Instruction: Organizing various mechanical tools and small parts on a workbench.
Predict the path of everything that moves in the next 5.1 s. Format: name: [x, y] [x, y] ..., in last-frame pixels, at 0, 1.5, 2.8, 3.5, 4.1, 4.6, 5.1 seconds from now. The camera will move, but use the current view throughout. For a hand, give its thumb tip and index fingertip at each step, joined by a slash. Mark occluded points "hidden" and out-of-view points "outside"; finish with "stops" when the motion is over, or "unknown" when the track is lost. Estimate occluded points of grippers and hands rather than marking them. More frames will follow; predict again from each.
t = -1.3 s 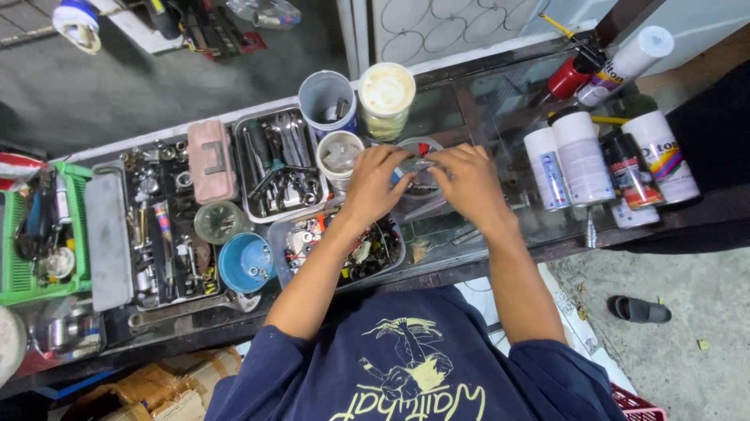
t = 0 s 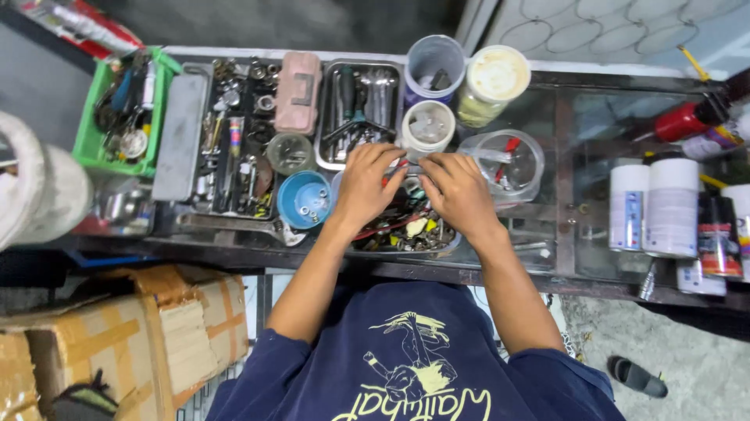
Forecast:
left hand: [403, 173]/[402, 153] [326, 219]/[325, 204] [278, 210]/[278, 195] [316, 205]/[318, 189] [312, 206]/[313, 193] [309, 205]/[305, 191] [295, 203]/[293, 193]
right hand: [422, 180]/[421, 162] [342, 189]/[334, 170] [299, 197]/[297, 186] [341, 217]/[336, 207] [338, 218]/[336, 209] [315, 195]/[315, 189] [316, 192]/[319, 183]

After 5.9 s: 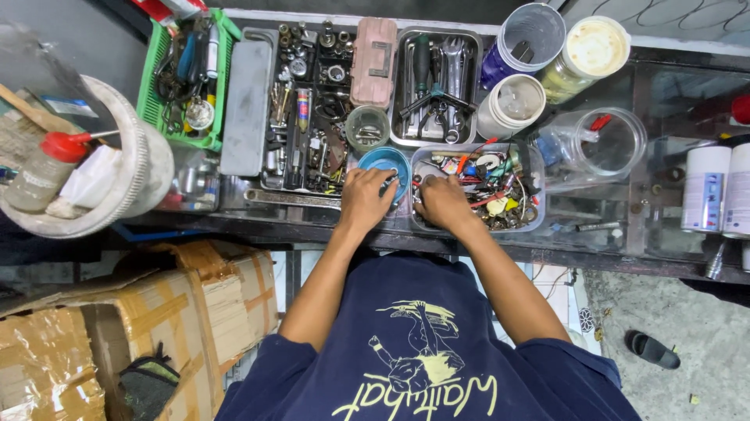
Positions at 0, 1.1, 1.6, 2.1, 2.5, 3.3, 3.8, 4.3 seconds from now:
chrome socket adapter: hidden [424, 171] [407, 167] [386, 171] [339, 172] [281, 131] stops
left hand: [397, 182]/[393, 173] [417, 187]/[413, 166] [404, 178]/[399, 153] [388, 183]/[378, 167] [330, 185]/[321, 175] [284, 152]/[279, 148] [288, 153]/[280, 147] [283, 160]/[277, 152]
right hand: [416, 206]/[424, 195] [435, 178]/[430, 159] [417, 178]/[414, 160] [398, 176]/[393, 160] [353, 176]/[348, 161] [286, 132]/[282, 118] [285, 127]/[280, 116] [288, 134]/[282, 127]

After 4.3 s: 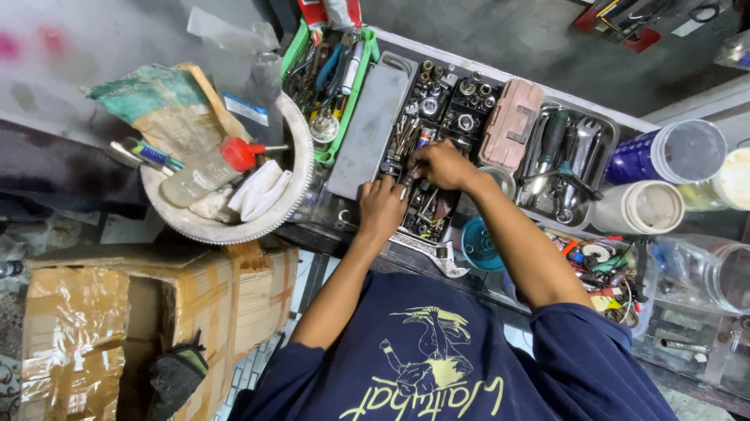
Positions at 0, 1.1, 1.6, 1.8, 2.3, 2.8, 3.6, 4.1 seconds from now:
chrome socket adapter: [412, 172] [399, 181] hidden hidden hidden hidden hidden hidden
left hand: [405, 201]/[401, 192] [399, 209]/[393, 197] [419, 198]/[414, 173] [457, 207]/[455, 181] [561, 254]/[571, 230] [571, 269]/[579, 249] [559, 266]/[563, 246] [616, 281]/[617, 266]
right hand: [416, 177]/[411, 168] [406, 189]/[404, 177] [435, 199]/[441, 171] [468, 213]/[476, 185] [589, 268]/[605, 246] [578, 267]/[586, 256] [567, 249]/[579, 249] [624, 262]/[620, 259]

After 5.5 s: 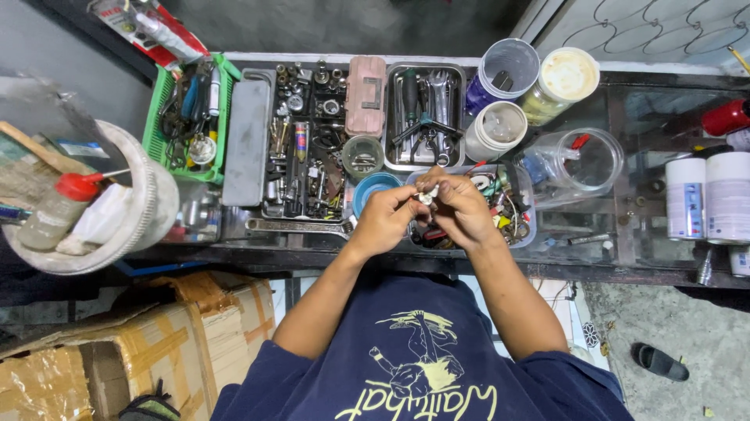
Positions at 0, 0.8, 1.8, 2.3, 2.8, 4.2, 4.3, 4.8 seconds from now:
slim silver metal tool: [420, 196] [411, 198] [411, 207] [410, 209] [412, 209] [408, 178] [410, 174] [411, 164]
small white fitting: [430, 194] [421, 195] [422, 205] [419, 208] [429, 204] [451, 164] [446, 170] [419, 161]
left hand: [422, 203]/[430, 203] [408, 202]/[416, 201] [401, 211]/[410, 214] [408, 213]/[407, 213] [425, 223]/[419, 221] [419, 190]/[424, 183] [419, 184]/[426, 169] [411, 175]/[417, 134]
right hand: [447, 183]/[428, 191] [428, 195]/[420, 187] [432, 203]/[427, 195] [429, 211]/[425, 199] [438, 200]/[430, 196] [460, 160]/[452, 153] [453, 164]/[441, 162] [422, 168]/[421, 161]

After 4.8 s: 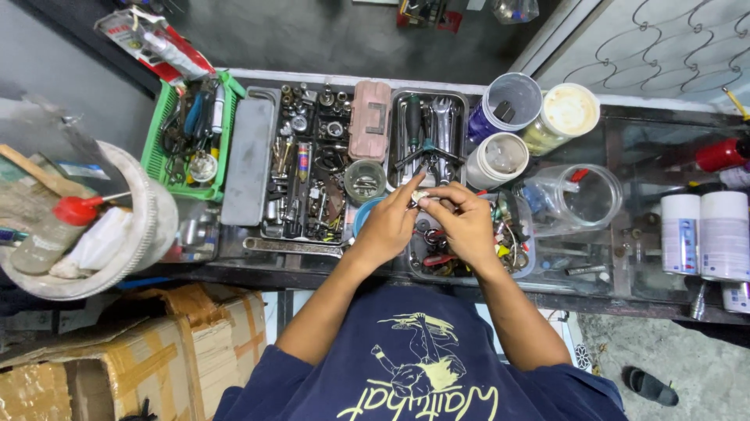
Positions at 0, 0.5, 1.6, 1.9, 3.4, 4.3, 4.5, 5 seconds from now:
slim silver metal tool: [414, 199] [413, 199] [411, 217] [411, 212] [442, 245] [424, 227] stops
small white fitting: [422, 196] [419, 199] [423, 211] [425, 206] [452, 233] [432, 222] [435, 220] [436, 226]
left hand: [413, 210]/[421, 170] [412, 207]/[409, 167] [419, 224]/[423, 232] [421, 219]/[425, 207] [447, 236]/[455, 247] [430, 233]/[426, 214] [424, 231]/[425, 217] [416, 223]/[424, 233]
right hand: [425, 203]/[424, 196] [427, 203]/[423, 192] [433, 212]/[425, 207] [437, 211]/[430, 203] [460, 235]/[455, 231] [439, 224]/[437, 212] [439, 224]/[439, 214] [441, 233]/[436, 226]

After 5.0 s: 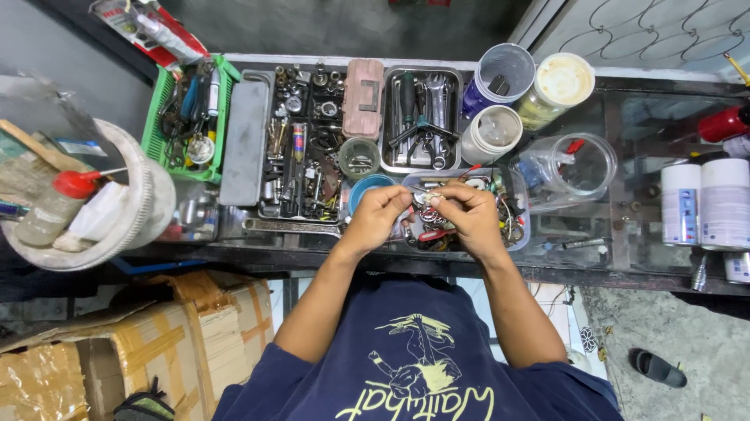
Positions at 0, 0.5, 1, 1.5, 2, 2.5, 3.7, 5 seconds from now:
slim silver metal tool: [416, 200] [452, 197] [539, 204] [560, 207] [565, 213] [565, 209] [447, 204] [405, 201]
small white fitting: [429, 198] [464, 194] [568, 205] [573, 221] [577, 234] [588, 221] [467, 202] [426, 199]
left hand: [409, 196]/[418, 206] [469, 206]/[461, 180] [537, 211]/[538, 206] [564, 210]/[557, 208] [569, 217]/[563, 215] [566, 214]/[565, 212] [454, 215]/[455, 188] [410, 213]/[411, 190]
right hand: [434, 204]/[429, 198] [473, 198]/[471, 194] [567, 214]/[565, 207] [566, 227]/[568, 222] [567, 236]/[561, 223] [589, 228]/[584, 214] [475, 207]/[476, 194] [435, 198]/[431, 192]

